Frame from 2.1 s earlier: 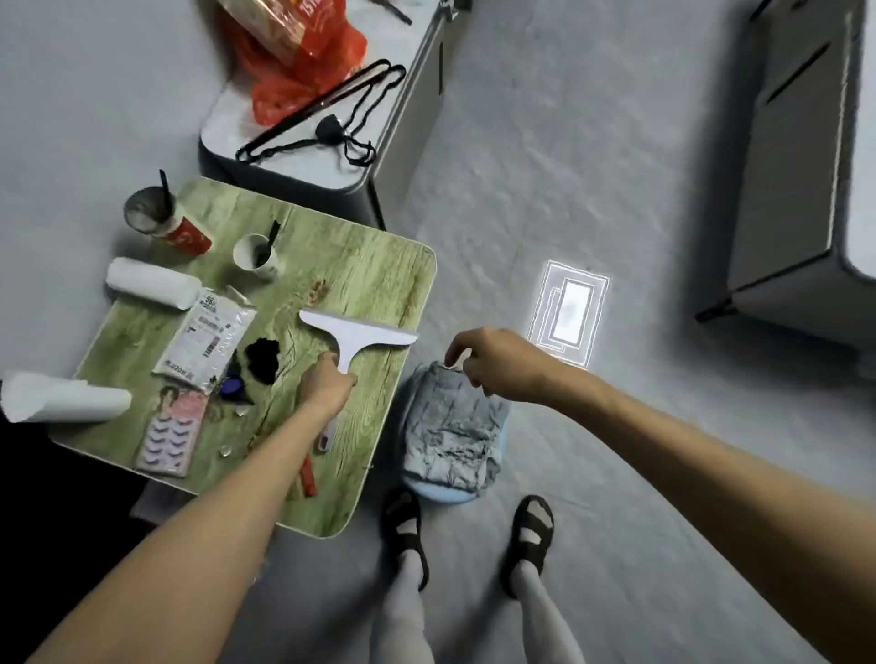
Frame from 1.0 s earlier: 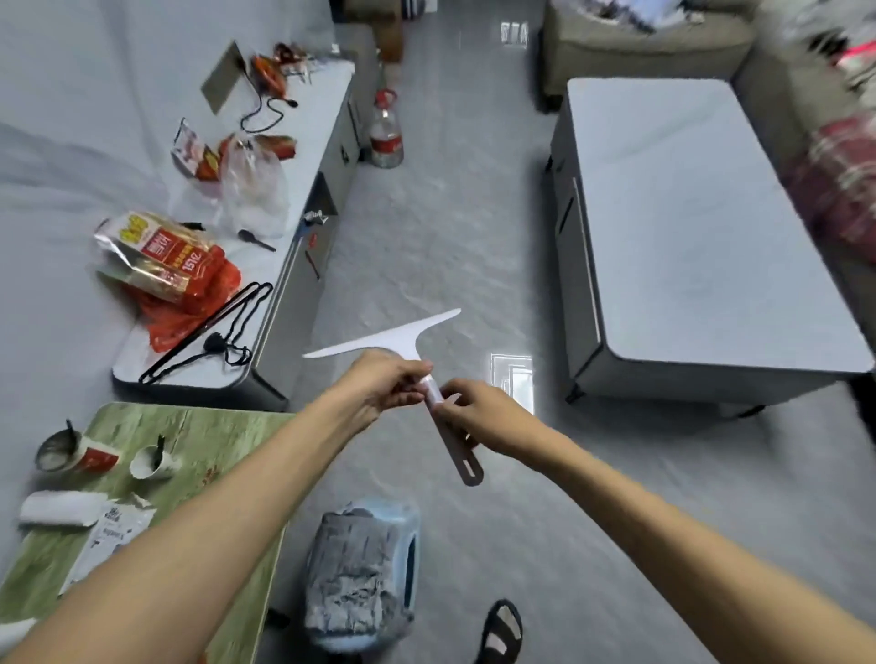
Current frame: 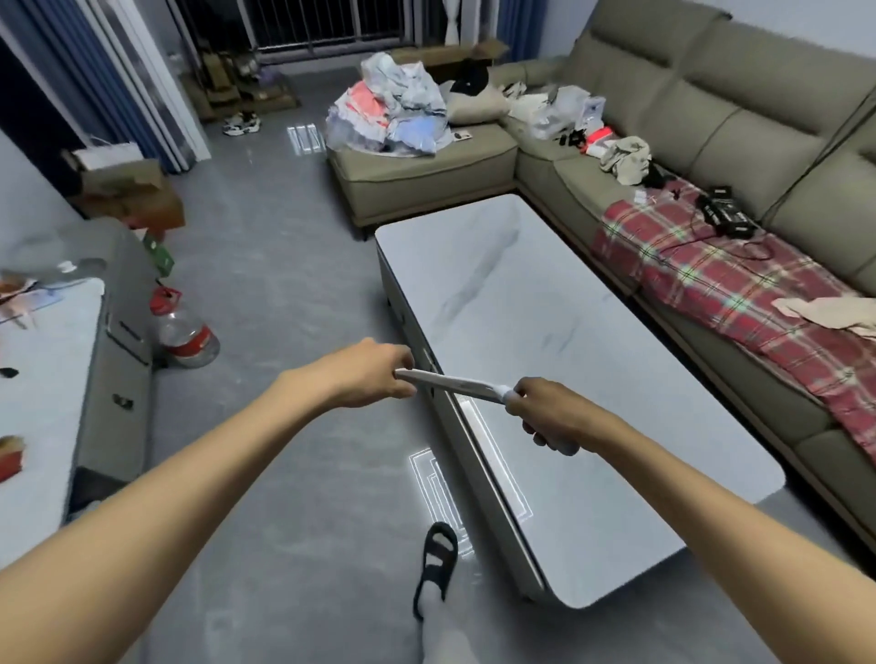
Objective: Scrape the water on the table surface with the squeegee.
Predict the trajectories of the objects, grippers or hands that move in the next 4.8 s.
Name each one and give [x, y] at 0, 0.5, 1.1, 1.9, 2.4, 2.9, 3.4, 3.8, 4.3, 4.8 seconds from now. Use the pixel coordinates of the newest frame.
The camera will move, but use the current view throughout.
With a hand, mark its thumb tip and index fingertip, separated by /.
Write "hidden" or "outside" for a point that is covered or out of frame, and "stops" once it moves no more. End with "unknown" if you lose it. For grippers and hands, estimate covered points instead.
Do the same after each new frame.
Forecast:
white plastic squeegee: [501, 394] [449, 198] [463, 151] [504, 183] [513, 183] [501, 204] [518, 203] [508, 195] [476, 196] [454, 190]
left hand: [413, 381]/[408, 368] [392, 184]/[393, 183] [415, 133]/[418, 137] [458, 205]/[465, 202] [458, 220]/[467, 211] [460, 219]/[467, 212] [459, 222]/[467, 215] [453, 209]/[464, 209] [448, 198]/[442, 199] [435, 195]/[436, 198]
right hand: [509, 390]/[513, 406] [449, 199]/[453, 211] [461, 155]/[465, 162] [501, 191]/[506, 192] [510, 193]/[514, 193] [499, 213]/[507, 213] [510, 214]/[518, 216] [504, 201]/[510, 204] [477, 209]/[482, 204] [457, 197]/[460, 199]

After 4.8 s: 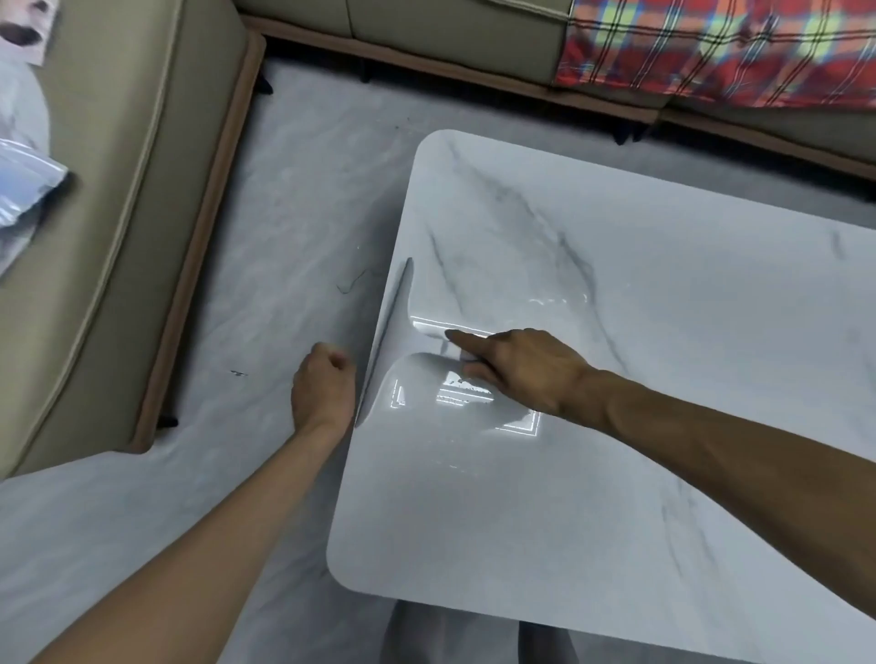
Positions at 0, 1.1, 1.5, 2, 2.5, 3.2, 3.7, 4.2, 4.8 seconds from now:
white plastic squeegee: [411, 341] [429, 469] [486, 512] [415, 570] [374, 614] [526, 551] [553, 594] [563, 657] hidden
left hand: [337, 366]/[341, 363] [368, 478]/[342, 448] [350, 526]/[324, 499] [366, 591]/[330, 557] [337, 604]/[338, 604] [403, 584]/[394, 550] [459, 605]/[454, 565] [486, 577]/[493, 606] [529, 572]/[538, 588]
right hand: [462, 364]/[446, 338] [490, 466]/[455, 450] [540, 510]/[504, 488] [472, 546]/[443, 538] [419, 595]/[395, 580] [579, 562]/[550, 535] [615, 598]/[583, 574] [612, 640]/[584, 623] unknown

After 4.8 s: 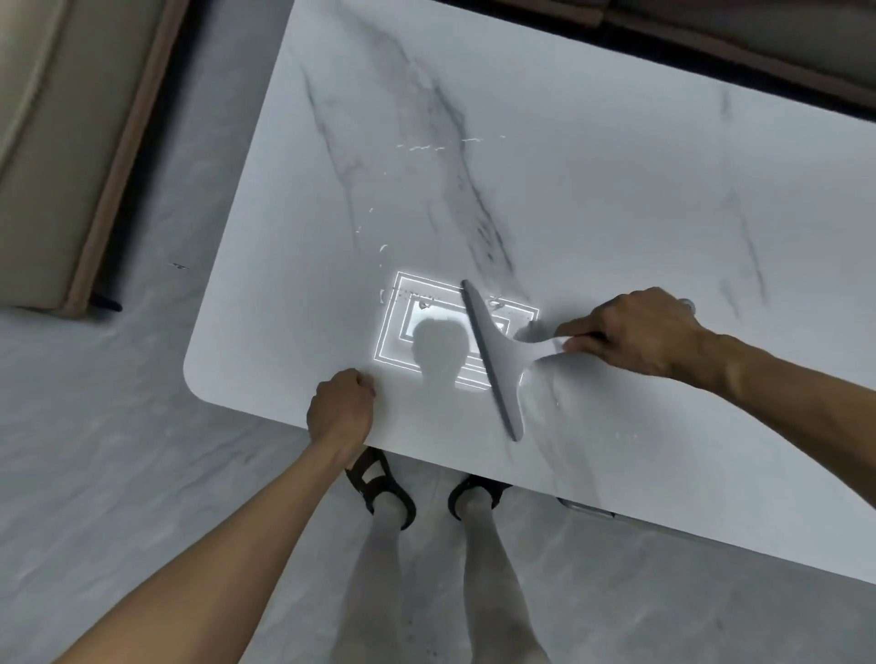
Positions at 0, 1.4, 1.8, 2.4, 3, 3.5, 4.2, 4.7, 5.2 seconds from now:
white plastic squeegee: hidden [324, 332] [304, 278] [442, 96] [445, 131] outside [630, 71] [657, 145] [590, 41]
left hand: [353, 376]/[366, 397] [225, 316]/[243, 343] [265, 310]/[254, 298] [370, 245]/[309, 202] [375, 247]/[310, 207] [385, 227]/[355, 175] [456, 220]/[433, 170] [451, 211]/[432, 168] [451, 211]/[433, 166]

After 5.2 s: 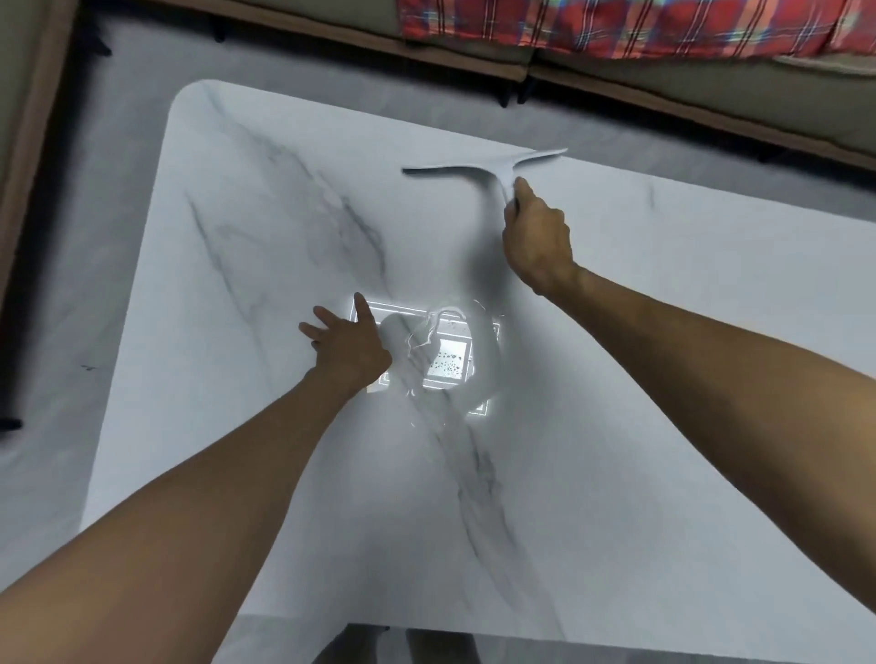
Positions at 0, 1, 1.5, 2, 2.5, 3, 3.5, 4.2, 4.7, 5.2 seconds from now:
white plastic squeegee: [502, 170] [491, 235] [501, 428] [496, 343] [463, 512] [347, 640] [548, 606] [585, 628] [696, 658] [763, 592]
left hand: [374, 344]/[350, 292] [374, 461]/[332, 401] [363, 466]/[327, 413] [340, 565]/[316, 519] [334, 615]/[317, 568] [288, 641]/[271, 600] [384, 641]/[368, 584] [497, 648]/[480, 596] [539, 633]/[518, 591] [542, 620]/[521, 584]
right hand: [519, 216]/[514, 197] [501, 269]/[492, 256] [568, 463]/[538, 428] [529, 369]/[514, 342] [540, 533]/[504, 501] [398, 635]/[374, 606] [614, 617]/[584, 587] [660, 626]/[628, 604] [752, 652]/[721, 621] [814, 583]/[784, 565]

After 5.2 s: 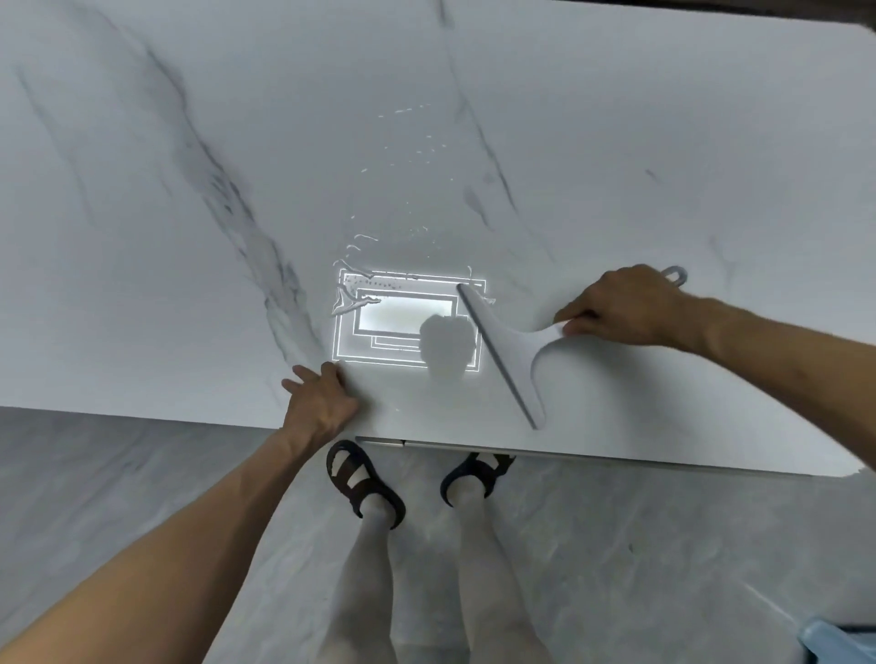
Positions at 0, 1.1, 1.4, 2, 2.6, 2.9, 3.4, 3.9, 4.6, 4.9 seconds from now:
white plastic squeegee: [527, 345] [485, 245] [323, 328] [424, 191] outside [428, 86] outside [320, 66] outside [525, 71]
left hand: [337, 401]/[330, 381] [289, 325]/[292, 324] [218, 311]/[230, 324] [277, 245]/[278, 242] [372, 231]/[305, 175] [372, 228]/[306, 171] [312, 225]/[252, 193] [283, 213]/[248, 193] [382, 200]/[353, 173] [390, 188]/[357, 159]
right hand: [565, 322]/[551, 320] [516, 228]/[521, 226] [344, 310]/[338, 306] [471, 170]/[469, 175] [386, 9]/outside [480, 96]/[462, 84] outside [376, 71]/[352, 62] outside [568, 101]/[558, 81]

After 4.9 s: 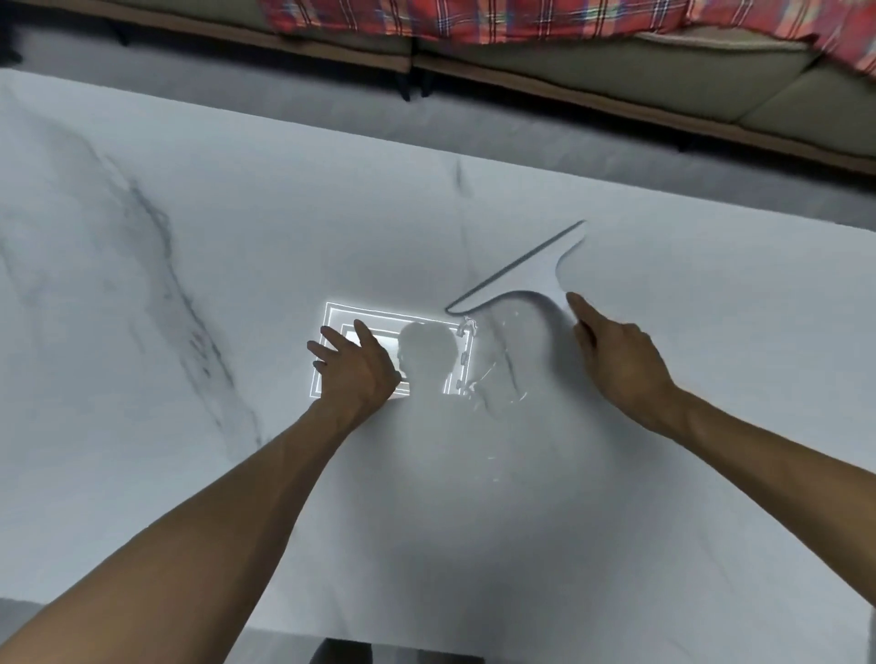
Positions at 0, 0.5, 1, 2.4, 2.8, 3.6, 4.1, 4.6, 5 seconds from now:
white plastic squeegee: [541, 279] [575, 193] [534, 383] [571, 495] [367, 597] [396, 641] [579, 615] outside [691, 618]
left hand: [386, 362]/[353, 323] [385, 363]/[345, 330] [370, 392]/[346, 345] [356, 487]/[346, 459] [298, 576]/[295, 526] [310, 612]/[320, 570] [457, 639]/[458, 572] [495, 632]/[470, 559] [496, 616]/[466, 557]
right hand: [584, 325]/[575, 293] [592, 233]/[587, 216] [588, 434]/[571, 396] [643, 520]/[610, 486] [416, 595]/[406, 569] [447, 650]/[438, 610] [651, 621]/[629, 594] outside/[637, 650] [751, 612]/[727, 592]

